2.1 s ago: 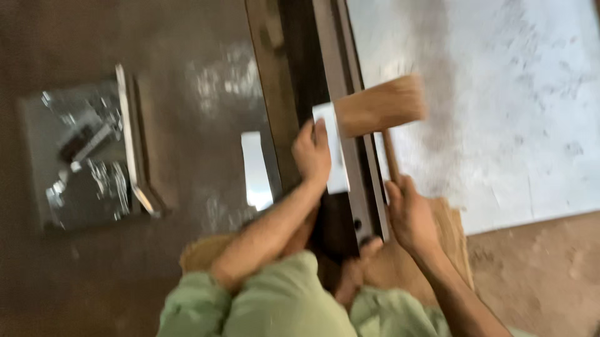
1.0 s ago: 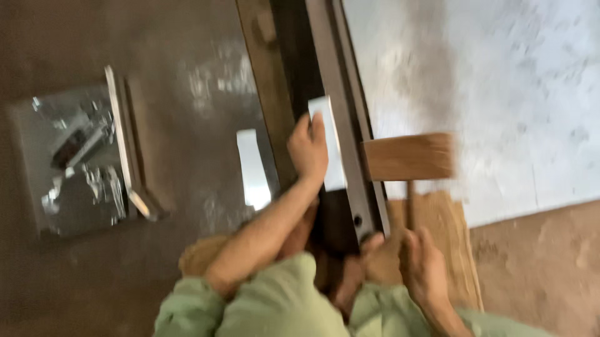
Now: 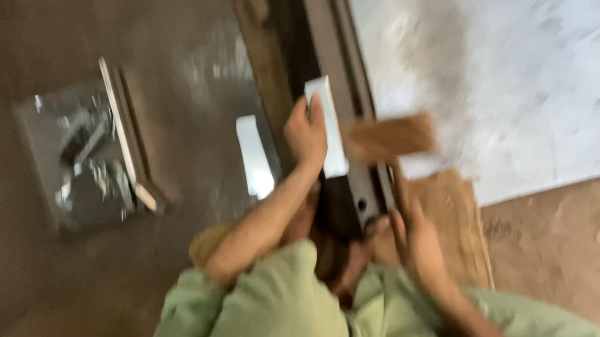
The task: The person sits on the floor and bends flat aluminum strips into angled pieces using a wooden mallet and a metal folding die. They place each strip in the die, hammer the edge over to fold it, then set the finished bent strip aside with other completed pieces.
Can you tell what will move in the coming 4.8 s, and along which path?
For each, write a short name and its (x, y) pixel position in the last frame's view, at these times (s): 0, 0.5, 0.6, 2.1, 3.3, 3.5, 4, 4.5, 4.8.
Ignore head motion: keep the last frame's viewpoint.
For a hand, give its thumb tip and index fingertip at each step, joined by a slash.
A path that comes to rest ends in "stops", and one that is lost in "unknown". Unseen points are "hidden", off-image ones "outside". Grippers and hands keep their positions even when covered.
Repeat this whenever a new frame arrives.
wooden mallet: (389, 143) (407, 199) (412, 196) (412, 196) (550, 62) (434, 81) (384, 144) (509, 161) (456, 130)
aluminum strip: (329, 127) (370, 210) (378, 226) (321, 126) (334, 130) stops
left hand: (318, 96)/(315, 113) (367, 241)/(355, 224) (392, 229)/(382, 203) (304, 88)/(310, 101) (314, 91)/(320, 107) (312, 92)/(317, 104) (316, 92)/(321, 107) (314, 93)/(317, 104) (315, 90)/(316, 104)
right hand: (395, 216)/(404, 211) (389, 244)/(391, 221) (389, 232)/(394, 216) (394, 201)/(400, 193) (428, 166)/(418, 180) (416, 179)/(408, 185) (427, 228)/(446, 224) (428, 220)/(422, 232) (410, 200)/(411, 214)

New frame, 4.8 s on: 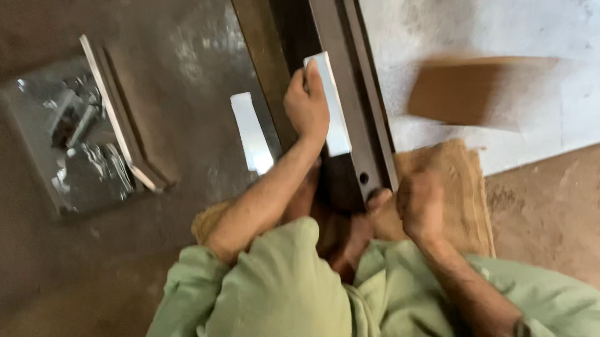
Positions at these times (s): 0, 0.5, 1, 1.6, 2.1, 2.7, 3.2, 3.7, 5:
wooden mallet: (461, 97) (495, 39) (447, 50) (478, 88) (402, 160) (406, 158) (402, 155) (408, 142) (452, 135)
aluminum strip: (331, 103) (331, 105) (333, 107) (334, 103) (371, 185) (350, 143) (331, 105) (337, 103) (338, 105)
left hand: (313, 61)/(314, 77) (314, 64)/(313, 81) (318, 65)/(314, 85) (322, 55)/(316, 79) (362, 170)/(347, 162) (333, 149)/(324, 140) (328, 73)/(321, 75) stops
right hand: (413, 173)/(414, 187) (425, 131)/(408, 156) (420, 121)/(403, 151) (399, 168)/(393, 189) (418, 205)/(405, 195) (352, 147)/(354, 141) (404, 203)/(423, 188) (414, 247)/(420, 255) (430, 227)/(427, 233)

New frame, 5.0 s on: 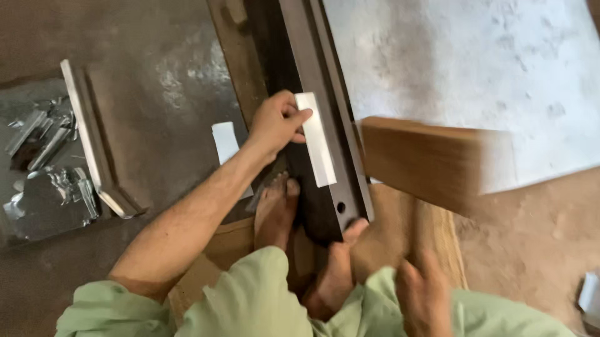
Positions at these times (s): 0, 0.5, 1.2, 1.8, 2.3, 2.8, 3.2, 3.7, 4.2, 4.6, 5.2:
wooden mallet: (420, 170) (378, 114) (360, 148) (441, 116) (492, 111) (398, 93) (384, 126) (361, 153) (342, 94) (396, 83) (483, 111)
aluminum strip: (316, 139) (320, 152) (319, 153) (319, 151) (319, 152) (346, 171) (330, 152) (309, 142) (308, 144) (304, 128) (304, 127)
left hand: (309, 111)/(300, 112) (316, 127)/(304, 130) (325, 185)/(320, 184) (324, 183)/(316, 183) (328, 184)/(319, 186) (343, 203)/(344, 194) (325, 161)/(327, 159) (313, 170)/(296, 106) (313, 171)/(298, 103) (308, 161)/(294, 95) (309, 158)/(295, 87)
right hand: (404, 259)/(401, 264) (352, 202)/(352, 204) (358, 224)/(362, 227) (393, 230)/(393, 219) (404, 201)/(397, 219) (362, 193)/(375, 199) (364, 215)/(366, 221) (370, 238)/(377, 239) (383, 175)/(379, 181) (386, 187)/(380, 197) (403, 199)/(392, 214)

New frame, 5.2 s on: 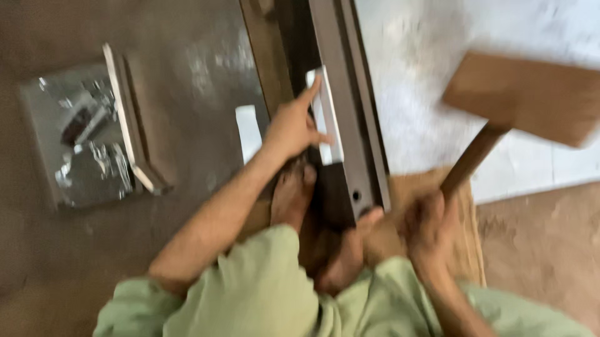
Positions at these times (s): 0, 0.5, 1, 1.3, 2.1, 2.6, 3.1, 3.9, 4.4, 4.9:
wooden mallet: (518, 103) (398, 190) (400, 179) (397, 171) (514, 141) (384, 108) (416, 74) (414, 125) (502, 98) (454, 76)
aluminum strip: (325, 115) (319, 90) (342, 109) (331, 115) (328, 125) (327, 124) (328, 125) (335, 138) (342, 140) (343, 175)
left hand: (329, 146)/(319, 75) (309, 100)/(254, 37) (342, 110)/(332, 98) (337, 121)/(326, 116) (331, 129)/(314, 125) (328, 129)/(314, 126) (331, 128)/(314, 126) (341, 136)/(331, 124) (317, 123)/(300, 103) (334, 173)/(335, 153)
right hand: (424, 192)/(411, 207) (401, 263)/(408, 284) (397, 251)/(402, 266) (389, 252)/(395, 258) (443, 218)/(421, 243) (390, 195)/(392, 193) (393, 159)/(398, 163) (350, 187)/(387, 190) (384, 169)/(408, 172) (370, 181)/(395, 175)

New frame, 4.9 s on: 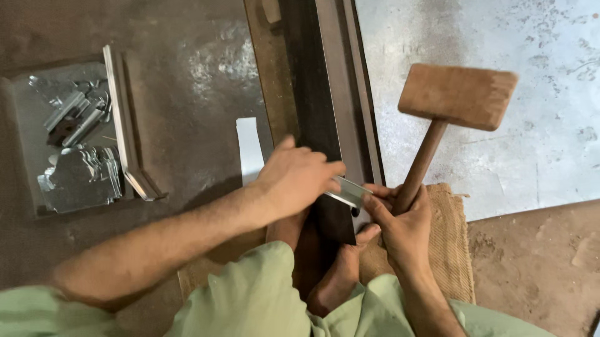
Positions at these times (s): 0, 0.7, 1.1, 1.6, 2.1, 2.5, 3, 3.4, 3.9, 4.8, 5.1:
wooden mallet: (454, 101) (393, 174) (373, 171) (382, 131) (506, 173) (385, 147) (370, 142) (416, 134) (383, 142) (593, 174) (543, 236)
aluminum strip: (343, 190) (315, 154) (316, 155) (306, 150) (299, 152) (288, 154) (288, 153) (292, 154) (291, 155) (339, 151) (341, 150)
left hand: (335, 188)/(336, 168) (320, 156)/(323, 145) (315, 155)/(318, 146) (309, 152)/(309, 142) (309, 153)/(305, 147) (302, 158)/(286, 146) (293, 159)/(268, 144) (296, 160)/(276, 145) (297, 159)/(275, 148) (317, 157)/(313, 153) (323, 157)/(317, 148)
right hand: (370, 197)/(394, 193) (401, 261)/(402, 253) (390, 258)/(399, 251) (378, 243)/(378, 244) (414, 230)/(395, 240) (384, 220)/(372, 231) (386, 217)/(373, 229) (411, 219)/(397, 219) (378, 221)/(370, 236) (494, 279)/(475, 269) (431, 232)/(430, 234)

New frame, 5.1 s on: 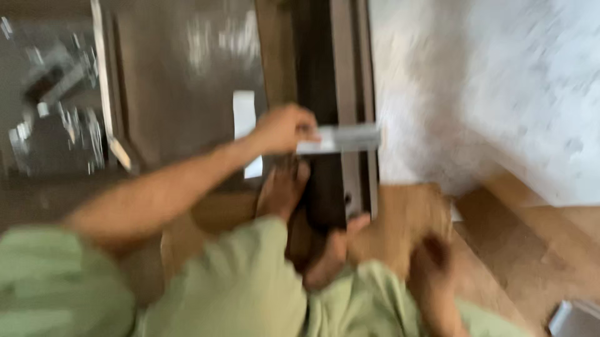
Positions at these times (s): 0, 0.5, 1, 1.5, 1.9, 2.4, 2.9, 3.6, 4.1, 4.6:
wooden mallet: (525, 239) (451, 99) (460, 86) (399, 143) (504, 135) (416, 89) (421, 183) (419, 144) (397, 169) (397, 169)
aluminum strip: (338, 139) (369, 152) (353, 185) (335, 121) (333, 119) (332, 121) (323, 124) (329, 119) (345, 162) (356, 154)
left hand: (320, 144)/(314, 134) (331, 184)/(332, 173) (365, 190)/(367, 142) (333, 90)/(323, 72) (329, 84)/(320, 71) (329, 85)/(319, 71) (304, 131)/(296, 117) (332, 139)/(317, 132) (345, 170)/(344, 159) (345, 153)/(322, 134)
right hand: (419, 227)/(418, 229) (365, 172)/(377, 176) (362, 184)/(379, 183) (382, 219)/(386, 225) (420, 198)/(402, 205) (394, 175)/(385, 193) (404, 247)/(398, 266) (393, 212)/(397, 226) (381, 218)/(394, 197) (363, 172)/(364, 158)

